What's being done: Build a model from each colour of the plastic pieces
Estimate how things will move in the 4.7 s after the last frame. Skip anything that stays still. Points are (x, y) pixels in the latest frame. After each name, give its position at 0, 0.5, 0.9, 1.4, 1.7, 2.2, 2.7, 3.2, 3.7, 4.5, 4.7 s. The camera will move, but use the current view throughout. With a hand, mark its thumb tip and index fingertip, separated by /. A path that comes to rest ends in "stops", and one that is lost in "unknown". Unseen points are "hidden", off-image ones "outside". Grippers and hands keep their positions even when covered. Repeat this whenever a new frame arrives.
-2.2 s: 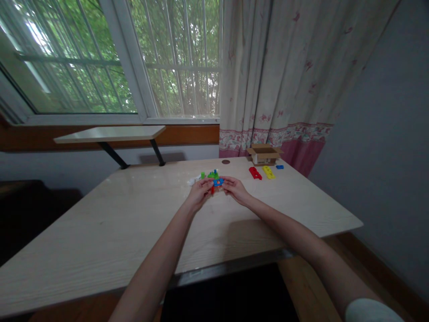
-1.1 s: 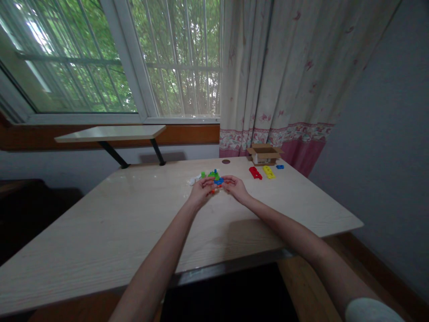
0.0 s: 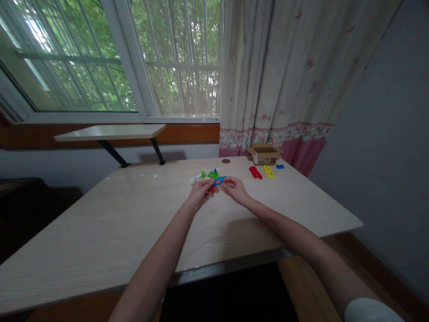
flat blue plastic piece with holes: (219, 181) (219, 179) (220, 181) (219, 182) (225, 174) (271, 164) (285, 169) (285, 168) (284, 168) stops
left hand: (216, 179)/(216, 185) (215, 181)/(215, 181) (216, 184)/(215, 182) (217, 184)/(216, 184) (216, 182)/(216, 181) (208, 180)/(208, 181) stops
right hand: (221, 185)/(222, 183) (222, 183)/(223, 183) (221, 184)/(221, 180) (219, 190)/(219, 178) (226, 180)/(226, 170) (268, 167)/(271, 163) (280, 171)/(286, 170) (280, 169)/(286, 169) (280, 168)/(286, 167) (225, 178)/(225, 173) (222, 179)/(222, 176)

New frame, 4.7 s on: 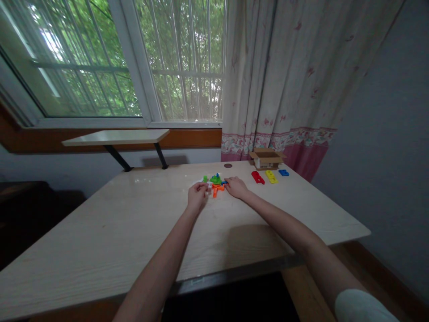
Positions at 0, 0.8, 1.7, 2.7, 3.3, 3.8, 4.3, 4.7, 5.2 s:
small blue plastic piece: (225, 182) (219, 185) (219, 183) (217, 183) (217, 184) (217, 183) (218, 183) (215, 183) (212, 184)
right hand: (225, 184)/(225, 181) (220, 188)/(216, 183) (222, 184)/(220, 179) (220, 184)/(219, 181) (219, 187)/(219, 181) (220, 186)/(219, 182) (220, 186)/(219, 180) (217, 188)/(218, 184) (215, 190)/(213, 185)

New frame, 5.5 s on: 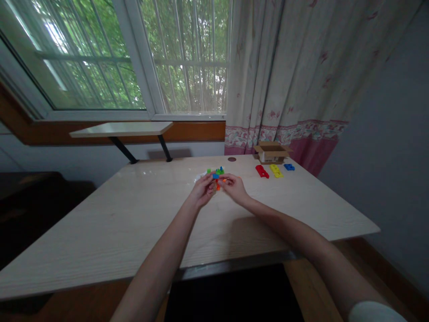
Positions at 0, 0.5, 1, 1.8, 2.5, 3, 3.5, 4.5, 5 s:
small blue plastic piece: (216, 176) (219, 176) (223, 175) (223, 176) (221, 176) (226, 174) (280, 166) (292, 170) (293, 170)
left hand: (215, 177)/(215, 173) (217, 177)/(215, 173) (219, 180)/(219, 174) (218, 178)/(219, 175) (220, 179)/(218, 177) (221, 180)/(221, 178) stops
right hand: (218, 182)/(217, 178) (222, 178)/(222, 177) (228, 174)/(225, 176) (227, 174)/(226, 175) (224, 177)/(223, 173) (229, 175)/(227, 172) (283, 165)/(283, 164) (293, 170)/(293, 171) (293, 171)/(293, 169)

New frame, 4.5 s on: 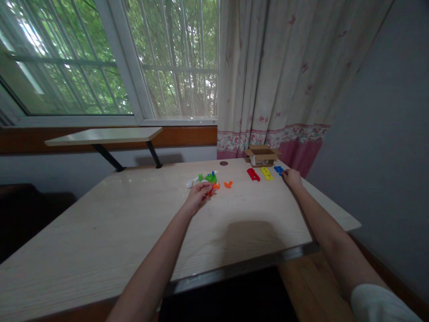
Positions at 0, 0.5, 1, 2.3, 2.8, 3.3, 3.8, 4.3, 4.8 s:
blue plastic piece with peg: (213, 174) (213, 174) (213, 174) (211, 173) (213, 172) (213, 179) stops
left hand: (214, 187)/(213, 186) (214, 187)/(213, 185) (213, 187)/(213, 185) (205, 182)/(203, 184) (205, 181)/(203, 183) (208, 182)/(206, 176) (213, 184)/(213, 181) (210, 183)/(211, 186) (209, 184)/(210, 184)
right hand: (283, 173)/(283, 173) (283, 173)/(283, 171) (283, 173)/(282, 171) (212, 177)/(209, 173) (217, 175)/(213, 174) (219, 179)/(219, 176) (219, 182)/(219, 184) (220, 184)/(218, 180) (219, 186)/(217, 180)

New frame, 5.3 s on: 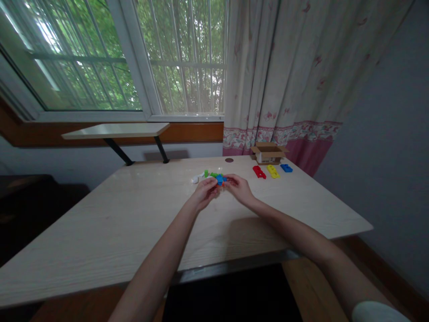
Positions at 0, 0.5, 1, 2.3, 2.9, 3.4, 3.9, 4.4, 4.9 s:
blue plastic piece with peg: (221, 179) (226, 178) (227, 178) (223, 180) (233, 170) (274, 165) (293, 173) stops
left hand: (218, 181)/(218, 182) (221, 185)/(224, 179) (222, 186)/(224, 180) (219, 181)/(221, 179) (216, 181)/(216, 177) (207, 180)/(207, 178) stops
right hand: (224, 183)/(223, 178) (229, 181)/(224, 176) (228, 182)/(223, 176) (223, 185)/(225, 182) (236, 175)/(236, 173) (275, 170)/(278, 169) (292, 177)/(297, 177) stops

